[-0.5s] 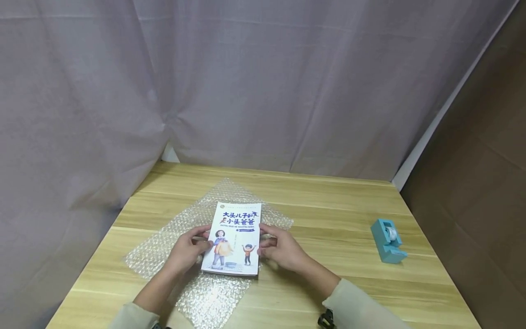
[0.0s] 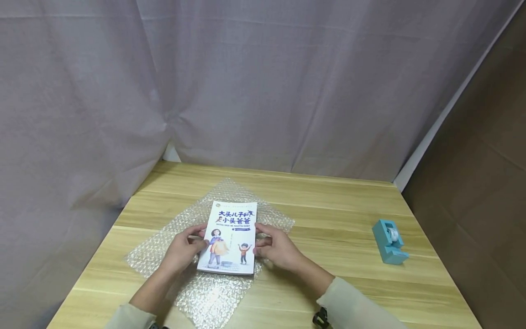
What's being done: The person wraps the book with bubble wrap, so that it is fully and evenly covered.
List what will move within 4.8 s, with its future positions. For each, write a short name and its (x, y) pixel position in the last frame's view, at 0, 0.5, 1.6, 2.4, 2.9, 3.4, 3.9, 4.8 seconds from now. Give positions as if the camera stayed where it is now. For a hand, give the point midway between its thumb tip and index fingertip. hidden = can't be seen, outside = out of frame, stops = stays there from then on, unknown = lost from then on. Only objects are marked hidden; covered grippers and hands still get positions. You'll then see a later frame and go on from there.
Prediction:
right hand: (265, 237) (260, 237) (255, 236) (253, 240) (252, 240) (251, 241) stops

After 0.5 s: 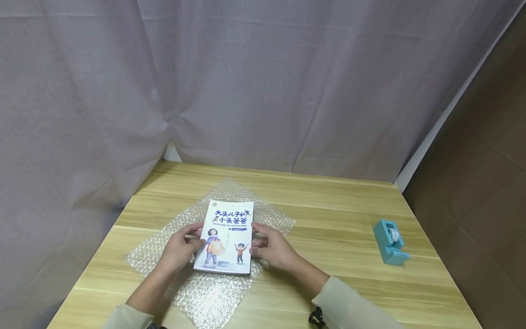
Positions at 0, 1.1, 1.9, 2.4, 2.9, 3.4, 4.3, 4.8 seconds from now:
right hand: (261, 237) (255, 236) (254, 240) (252, 240) (252, 241) stops

